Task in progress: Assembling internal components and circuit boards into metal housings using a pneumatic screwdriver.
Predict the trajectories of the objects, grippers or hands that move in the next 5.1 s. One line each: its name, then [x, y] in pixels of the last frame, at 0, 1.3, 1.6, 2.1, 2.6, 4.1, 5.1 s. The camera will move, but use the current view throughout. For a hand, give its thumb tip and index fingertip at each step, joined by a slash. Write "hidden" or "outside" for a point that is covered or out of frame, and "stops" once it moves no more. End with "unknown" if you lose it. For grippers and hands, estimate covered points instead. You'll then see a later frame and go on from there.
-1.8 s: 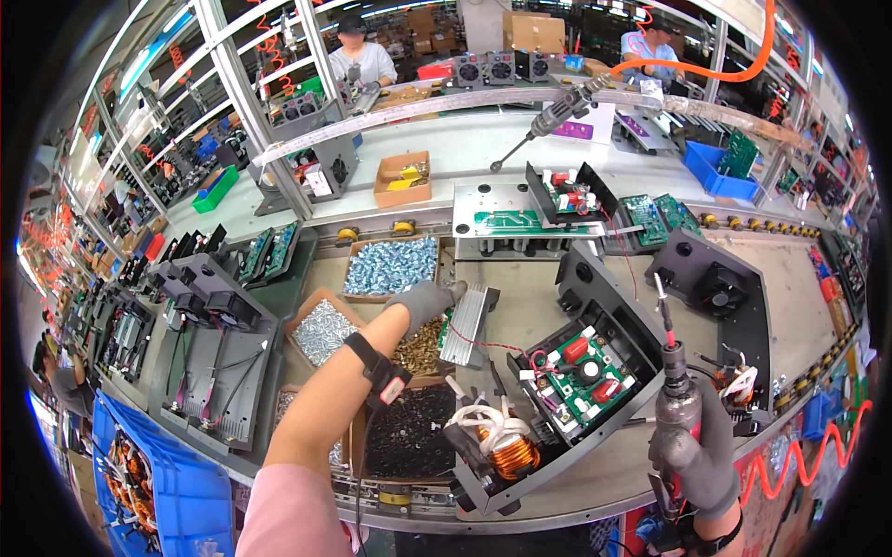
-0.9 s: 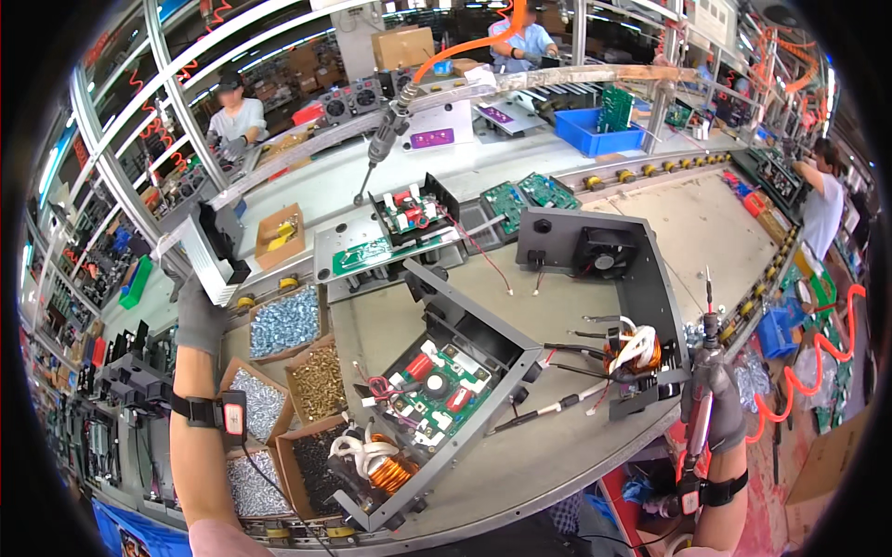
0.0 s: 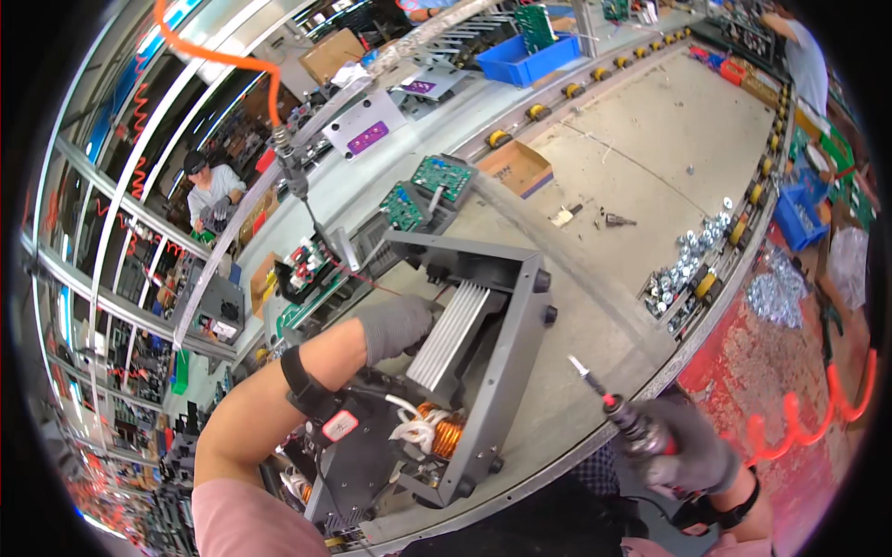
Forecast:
red and black pneumatic screwdriver: [644, 434] [616, 359] [614, 349] [641, 342] [591, 359] [615, 440] [619, 437]
aluminium heatsink with narrow circuit board: [453, 338] hidden hidden [493, 355] stops
small silver screw: [574, 362] [538, 329] hidden hidden hidden hidden hidden
small silver screw: hidden hidden hidden hidden [476, 300] [521, 416] [526, 415]
left hand: [434, 336]/[440, 332] [469, 357]/[473, 366] [468, 369]/[485, 362] [442, 319]/[454, 325] [464, 287]/[481, 296] [454, 404]/[456, 402] [463, 405]/[464, 401]
right hand: [634, 479]/[618, 428] [631, 389]/[627, 348] [629, 356]/[627, 336] [642, 374]/[641, 320] [580, 399]/[592, 333] [628, 473]/[619, 422] [631, 471]/[622, 419]

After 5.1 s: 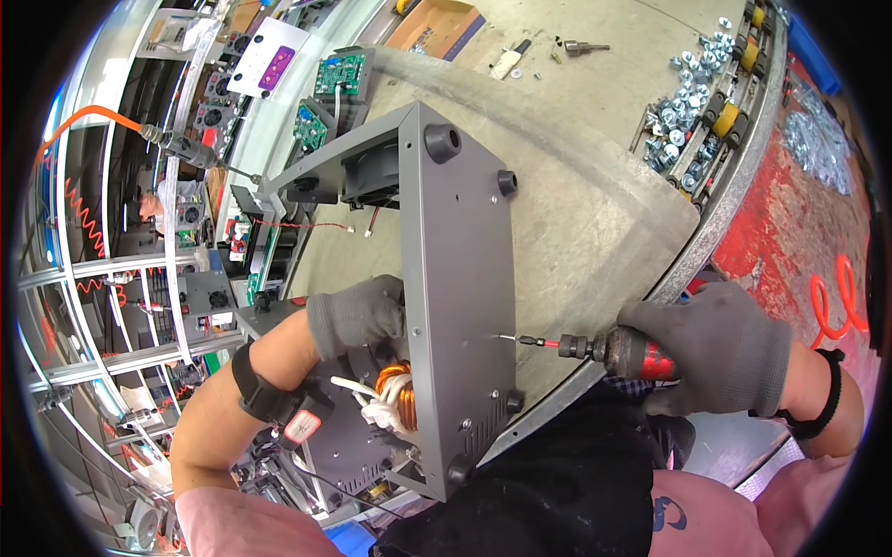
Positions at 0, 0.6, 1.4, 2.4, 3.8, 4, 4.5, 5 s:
red and black pneumatic screwdriver: [638, 354] [623, 349] [627, 320] [557, 312] [628, 186] [649, 199] [712, 198] [691, 227]
circuit board module with red capacitors: [238, 237] [238, 237] [238, 237] [238, 237] [169, 201] [164, 227] [381, 259] [390, 273]
small silver screw: hidden hidden [343, 259] [353, 270] [452, 65] [447, 66] [518, 87] [519, 182]
left hand: [433, 333]/[442, 321] [433, 332]/[447, 316] [328, 255]/[353, 229] [344, 278]/[355, 244] [156, 257]/[173, 239] [131, 273]/[137, 232] [301, 207]/[325, 204] [337, 210]/[357, 212]
right hand: [657, 403]/[640, 327] [646, 384]/[628, 318] [613, 373]/[624, 285] [557, 372]/[554, 260] [622, 278]/[628, 150] [619, 298]/[651, 141] [727, 274]/[705, 155] [710, 336]/[684, 187]

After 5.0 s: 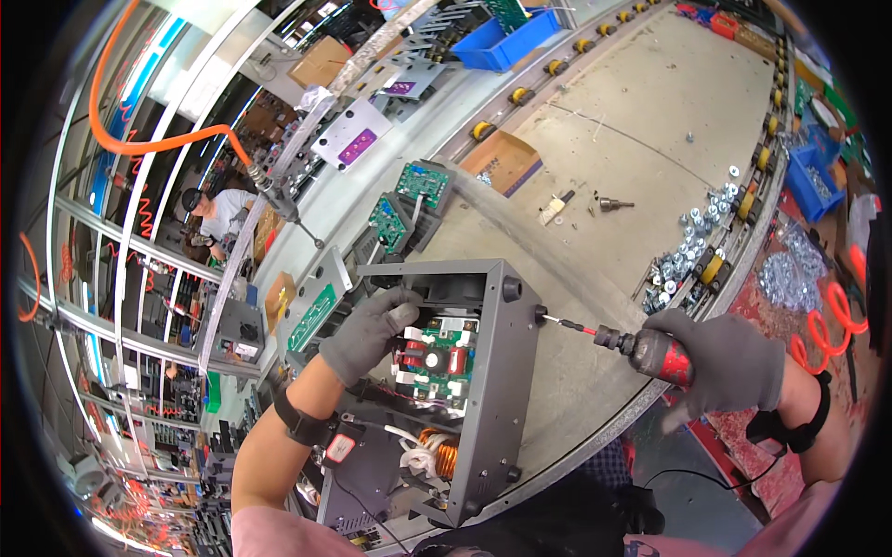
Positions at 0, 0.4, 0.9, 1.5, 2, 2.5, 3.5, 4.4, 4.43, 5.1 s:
red and black pneumatic screwdriver: [659, 356] [638, 353] [641, 346] [652, 335] [662, 317] [670, 313] [666, 312] [651, 309] [650, 309] [675, 318]
circuit board module with red capacitors: [435, 361] [437, 360] [450, 354] [456, 346] [476, 347] [470, 343] stops
small silver screw: [551, 317] [525, 326] [528, 317] [538, 306] hidden hidden hidden hidden hidden hidden
left hand: [416, 305]/[425, 308] [417, 306]/[425, 306] [427, 301]/[427, 305] [431, 292]/[436, 299] [458, 289]/[452, 288] [452, 287]/[454, 287] [452, 288]/[454, 289] [457, 294]/[452, 285] [453, 294]/[448, 287] [277, 413]/[279, 408]
right hand: [664, 428]/[661, 329] [655, 399]/[636, 325] [662, 386]/[644, 319] [674, 378]/[651, 312] [672, 352]/[645, 288] [679, 350]/[651, 282] [675, 350]/[649, 281] [671, 317]/[645, 269] [670, 317]/[643, 270] [663, 343]/[662, 274]

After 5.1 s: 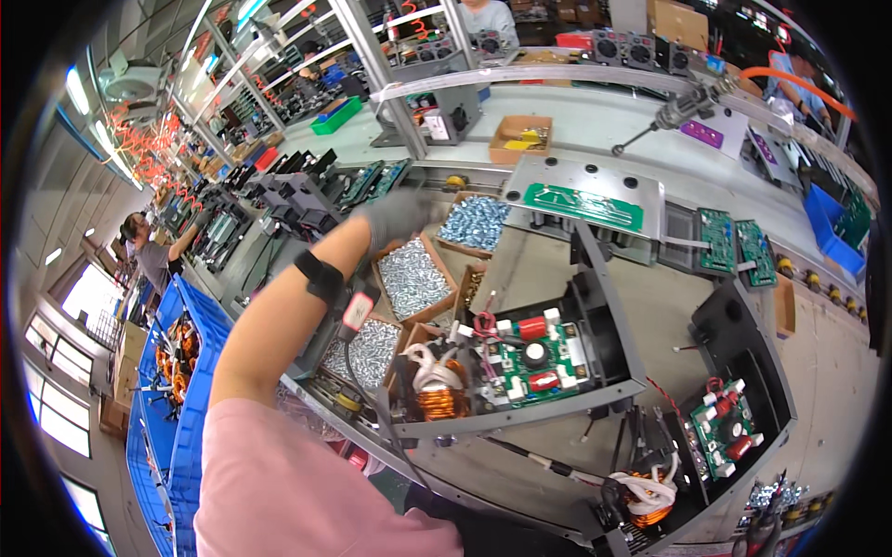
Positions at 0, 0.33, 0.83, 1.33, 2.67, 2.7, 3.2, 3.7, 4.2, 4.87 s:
red and black pneumatic screwdriver: [760, 533] [751, 541] [755, 539] [728, 553] outside outside [688, 549] outside outside outside
grey metal housing with fan and coil: [530, 355] [530, 355] [530, 355] [530, 355] [530, 355] [530, 355] [530, 355] [530, 355] [530, 355] [582, 375]
circuit board module with red capacitors: [725, 429] [725, 429] [725, 429] [725, 429] [704, 406] [703, 406] [712, 418] [748, 446] stops
small silver screw: hidden hidden hidden [759, 478] [685, 496] [684, 496] hidden hidden hidden hidden
left hand: [439, 222]/[440, 218] [424, 299]/[423, 288] [477, 216]/[475, 215] [780, 469]/[736, 471] [656, 385]/[697, 333] [643, 382]/[701, 334] [624, 394]/[689, 361] [667, 299]/[651, 274] [400, 310]/[413, 276] [436, 415]/[458, 362]
right hand: [743, 538]/[781, 508] [735, 546]/[772, 524] [717, 556]/[779, 524] outside/[759, 526] outside/[699, 553] outside/[701, 553] outside/[718, 534] outside/[722, 548] outside outside

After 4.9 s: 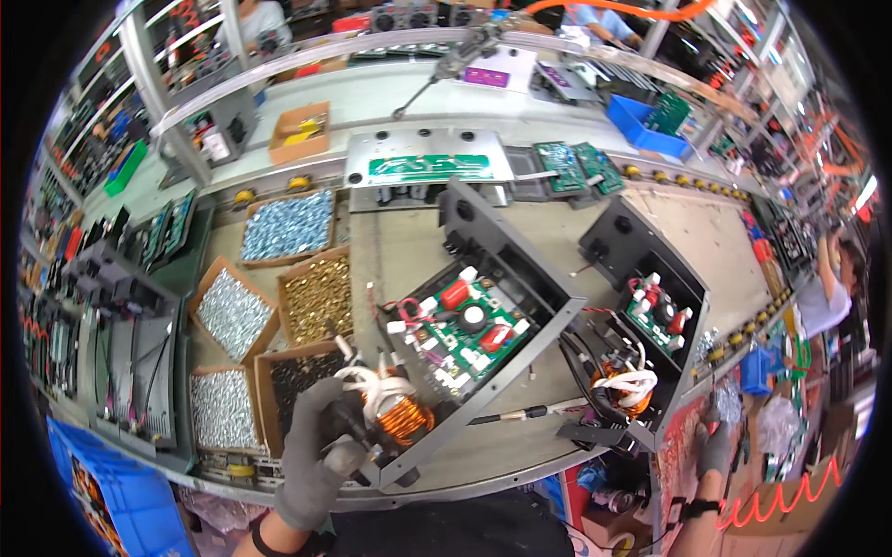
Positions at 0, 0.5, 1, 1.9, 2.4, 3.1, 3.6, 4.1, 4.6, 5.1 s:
grey metal housing with fan and coil: [644, 327] [650, 336] [645, 337] [682, 334] [687, 328] [691, 337] [698, 361] [676, 301] [649, 262] [649, 262]
grey metal housing with fan and coil: [467, 334] [447, 341] [435, 335] [435, 335] [435, 335] [451, 342] [502, 283] [498, 402] [527, 367] [547, 365]
left hand: [357, 452]/[336, 384] [327, 436]/[325, 381] [540, 495]/[512, 448] [429, 474]/[415, 425] [319, 361]/[346, 357] [416, 311]/[411, 322] [453, 340]/[457, 295] [485, 469]/[508, 436] [500, 487]/[537, 470] [397, 406]/[393, 405]
right hand: [703, 428]/[718, 422] [653, 254]/[650, 240] [660, 265]/[650, 259] [678, 259]/[660, 235] [757, 323]/[753, 313] [741, 281]/[739, 267] [776, 339]/[777, 331] [745, 364]/[751, 366] [720, 375]/[749, 344] [490, 337]/[485, 319]

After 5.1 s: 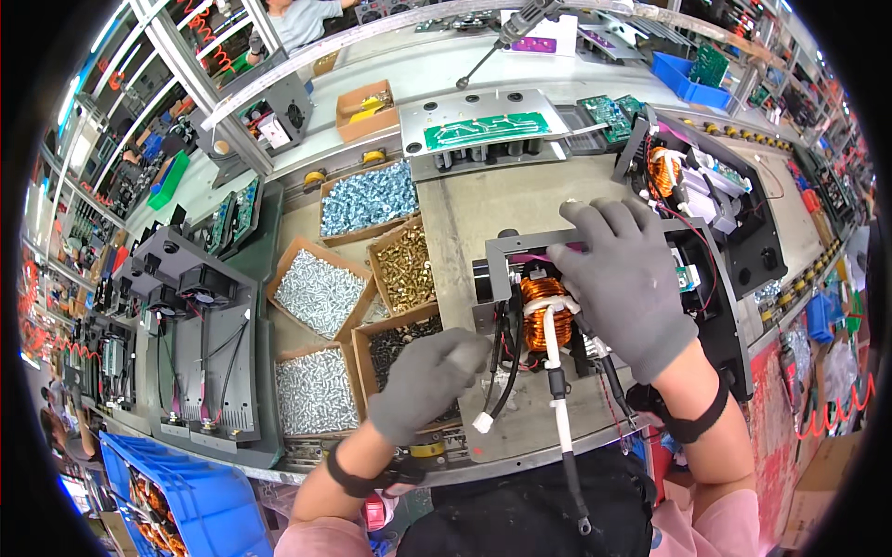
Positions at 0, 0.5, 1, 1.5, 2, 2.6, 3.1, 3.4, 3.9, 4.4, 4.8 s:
grey metal housing with fan and coil: [708, 198] [708, 198] [708, 198] [708, 198] [708, 198] [726, 182] [701, 200] [706, 191] [713, 181] stops
grey metal housing with fan and coil: [627, 306] [625, 296] [628, 288] [618, 299] [607, 302] [628, 302] stops
left hand: [488, 355]/[483, 357] [502, 386]/[494, 357] [495, 426]/[482, 409] [534, 321]/[538, 297] [540, 309]/[533, 292] [545, 282]/[556, 232] [640, 132]/[638, 123] [648, 148]/[649, 116] [663, 157]/[656, 139] [679, 159]/[666, 155] [679, 165]/[668, 145]
right hand: [578, 274]/[571, 256] [566, 270]/[564, 263] [543, 268]/[550, 267] [591, 364]/[564, 344] [638, 274]/[643, 269] [742, 197]/[734, 158] [673, 143]/[666, 135] [669, 138]/[664, 124] [697, 200]/[675, 186] [718, 148]/[720, 153] [695, 121]/[697, 90]

